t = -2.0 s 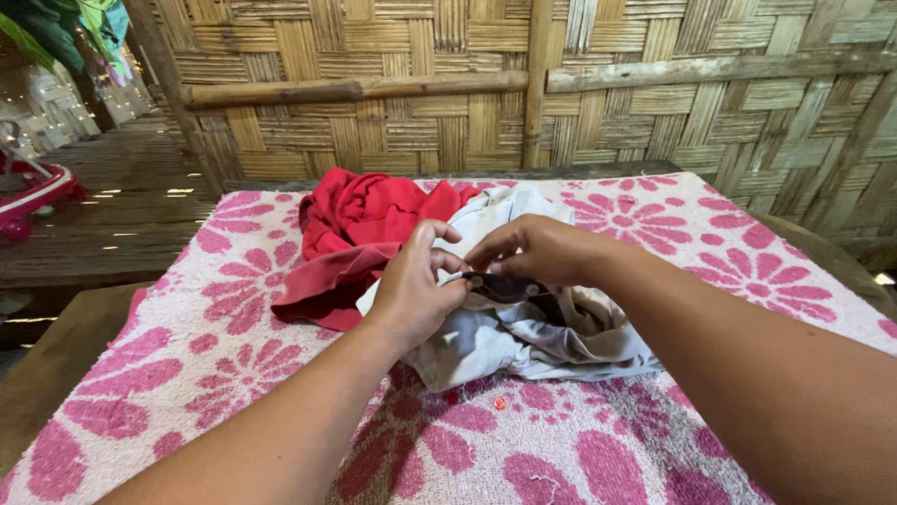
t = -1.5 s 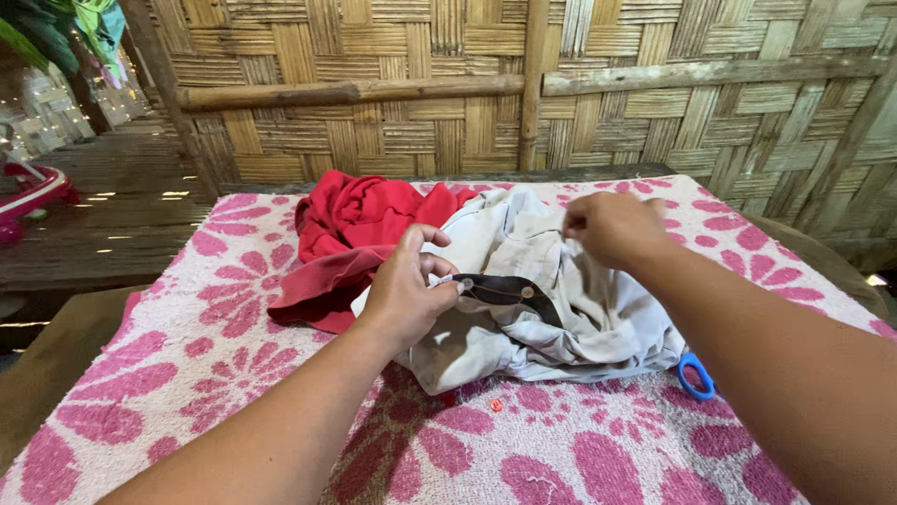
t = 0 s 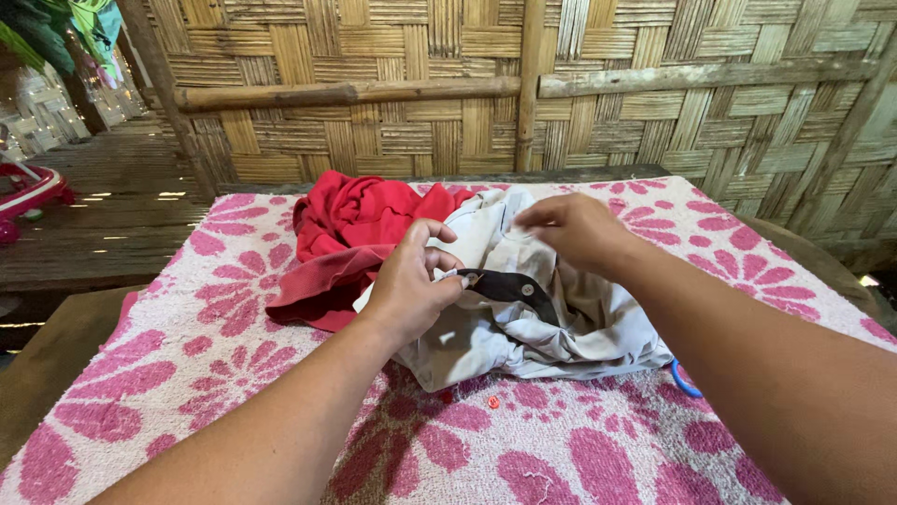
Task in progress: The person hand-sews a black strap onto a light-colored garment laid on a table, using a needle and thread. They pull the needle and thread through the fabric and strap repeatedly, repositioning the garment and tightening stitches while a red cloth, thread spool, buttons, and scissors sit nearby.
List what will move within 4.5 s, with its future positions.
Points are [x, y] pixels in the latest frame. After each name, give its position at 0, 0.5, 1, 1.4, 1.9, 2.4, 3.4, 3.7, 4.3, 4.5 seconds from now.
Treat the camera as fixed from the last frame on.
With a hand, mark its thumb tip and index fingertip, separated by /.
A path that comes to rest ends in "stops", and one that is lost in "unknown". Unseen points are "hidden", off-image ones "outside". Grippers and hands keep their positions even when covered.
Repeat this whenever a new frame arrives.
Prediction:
sewing needle with orange thread: [517, 227] [482, 273] [506, 260] [525, 247] [569, 222] [568, 236] [542, 228] [516, 245] [472, 266] [471, 267]
right hand: [532, 235]/[513, 222] [496, 276]/[487, 281] [513, 253]/[508, 263] [527, 238]/[528, 252] [588, 231]/[571, 219] [582, 241]/[574, 238] [551, 218]/[551, 224] [520, 238]/[523, 220] [482, 269]/[477, 267] [482, 268]/[477, 267]

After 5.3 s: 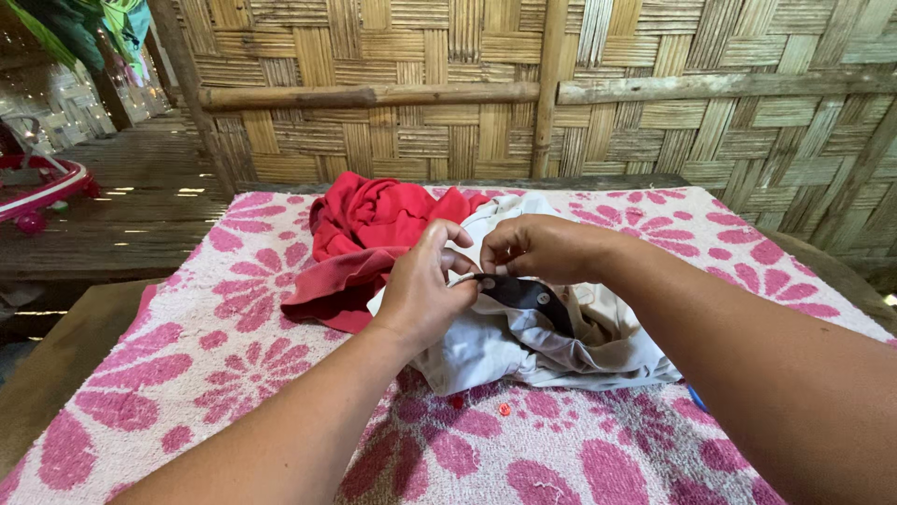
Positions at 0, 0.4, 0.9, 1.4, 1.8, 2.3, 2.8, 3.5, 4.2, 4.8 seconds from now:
sewing needle with orange thread: [491, 274] [492, 273] [492, 271] [499, 275] [499, 274] [504, 274] [505, 276] [509, 257] [498, 264] [660, 252]
left hand: [472, 286]/[462, 247] [474, 284]/[468, 245] [475, 282]/[470, 242] [477, 286]/[472, 247] [479, 285]/[474, 244] [486, 285]/[478, 244] [488, 287]/[483, 246] [483, 279]/[468, 240] [483, 283]/[469, 248] [470, 288]/[449, 254]
right hand: [501, 280]/[500, 279] [504, 282]/[501, 280] [503, 281]/[495, 285] [507, 282]/[505, 283] [509, 279]/[506, 282] [510, 280]/[506, 284] [510, 285]/[506, 288] [521, 265]/[512, 255] [498, 258]/[501, 253] [662, 247]/[663, 247]

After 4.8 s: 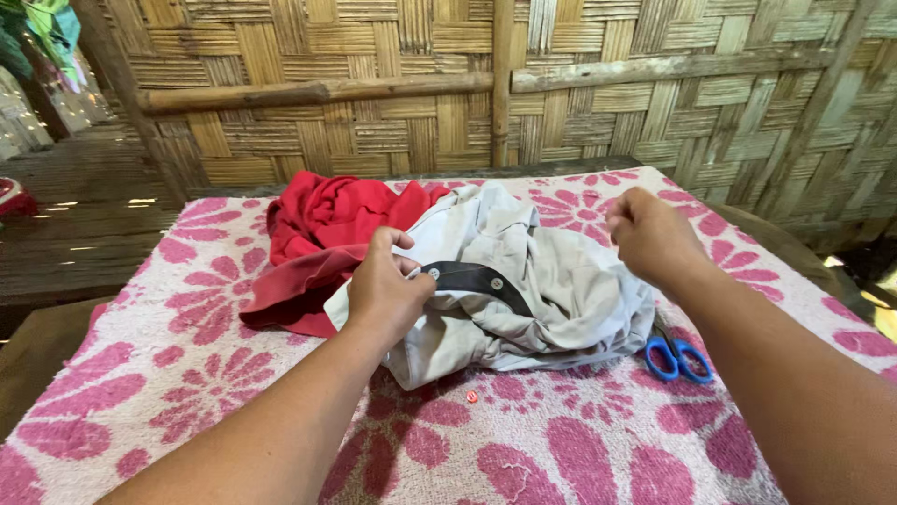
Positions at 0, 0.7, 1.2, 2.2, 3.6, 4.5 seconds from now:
light grey garment with black buttoned strap: [496, 289] [479, 309] [495, 291] [486, 300] [489, 307] [498, 288]
sewing needle with orange thread: [610, 231] [448, 267] [554, 258] [470, 267] [464, 279] [581, 256]
right hand: [610, 227]/[612, 226] [459, 276]/[456, 269] [556, 262]/[559, 255] [475, 273]/[477, 264] [482, 287]/[478, 292] [583, 256]/[604, 278]

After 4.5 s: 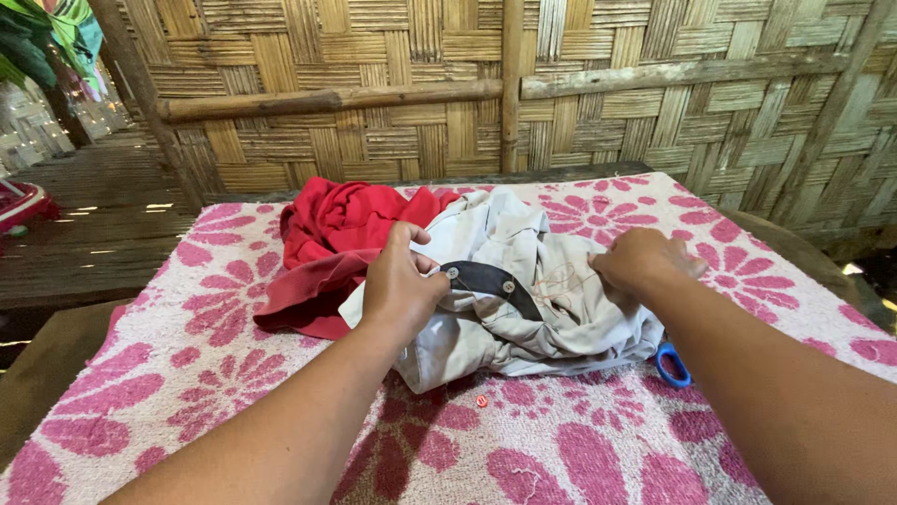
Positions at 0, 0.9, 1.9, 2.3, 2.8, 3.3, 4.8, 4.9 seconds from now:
light grey garment with black buttoned strap: [507, 292] [488, 310] [478, 323] [475, 323] [500, 304] stops
sewing needle with orange thread: [590, 261] [464, 282] [452, 285] [448, 275] [477, 245] [458, 254] [471, 269] [496, 253]
left hand: [441, 278]/[421, 241] [437, 277]/[414, 239] [440, 280]/[415, 240] [449, 275]/[415, 237] [441, 269]/[425, 227] [445, 262]/[433, 222] [444, 287]/[436, 250] [440, 288]/[435, 249]
right hand: [592, 261]/[614, 283] [471, 283]/[479, 282] [458, 283]/[465, 290] [455, 278]/[458, 285] [475, 250]/[478, 251] [466, 251]/[462, 257] [480, 274]/[480, 270] [499, 258]/[499, 252]

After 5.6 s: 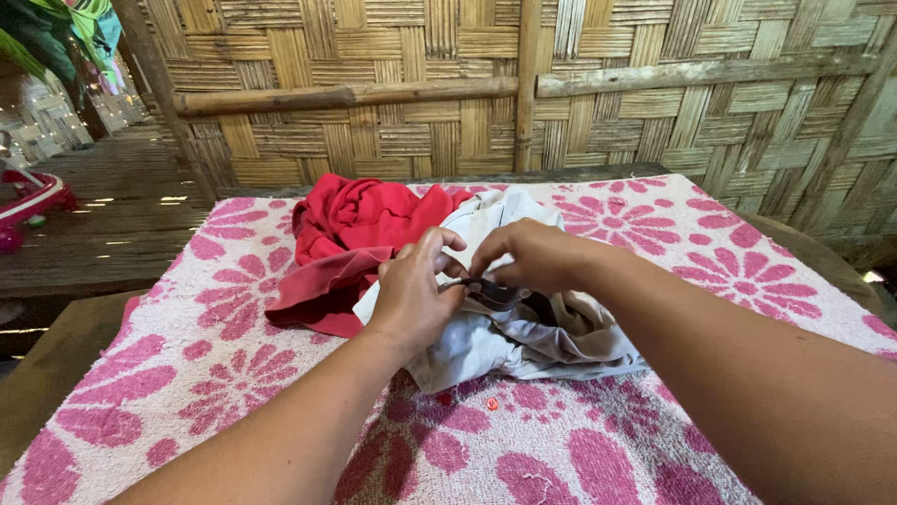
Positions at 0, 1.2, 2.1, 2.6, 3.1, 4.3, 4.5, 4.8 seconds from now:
sewing needle with orange thread: [474, 278] [477, 279] [518, 247] [612, 263] [607, 261] [479, 278] stops
left hand: [460, 291]/[457, 249] [459, 291]/[456, 247] [465, 299]/[463, 273] [467, 300]/[465, 290] [459, 298]/[455, 290] stops
right hand: [494, 284]/[471, 276] [490, 283]/[482, 284] [534, 264]/[517, 242] [617, 270]/[618, 262] [606, 256]/[611, 264] [487, 276]/[482, 280] stops

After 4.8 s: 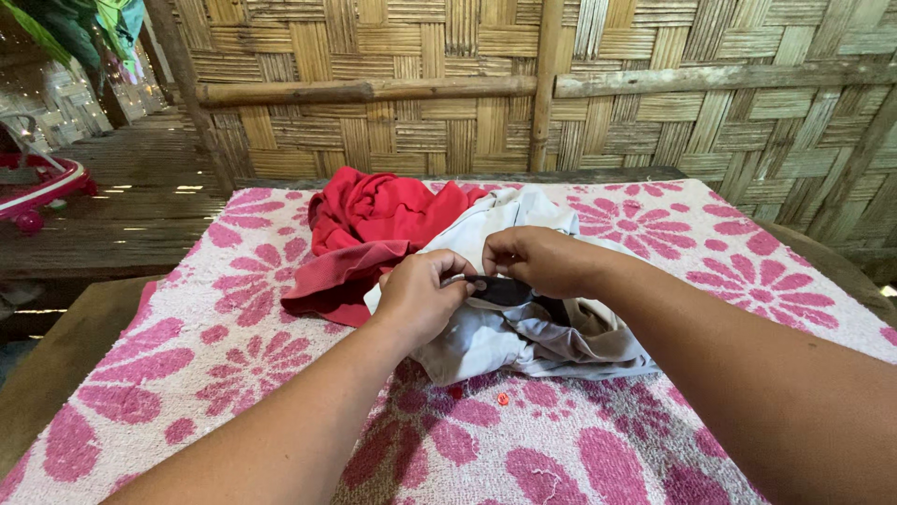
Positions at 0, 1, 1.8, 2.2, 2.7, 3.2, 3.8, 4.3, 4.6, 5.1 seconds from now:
left hand: [471, 287]/[473, 283] [478, 289]/[480, 281] [481, 287]/[479, 278] [483, 288]/[479, 281] [484, 286]/[481, 280] [485, 291]/[485, 285] [485, 287]/[484, 278] [484, 289]/[483, 281] [485, 287]/[484, 278] [492, 287]/[486, 278]

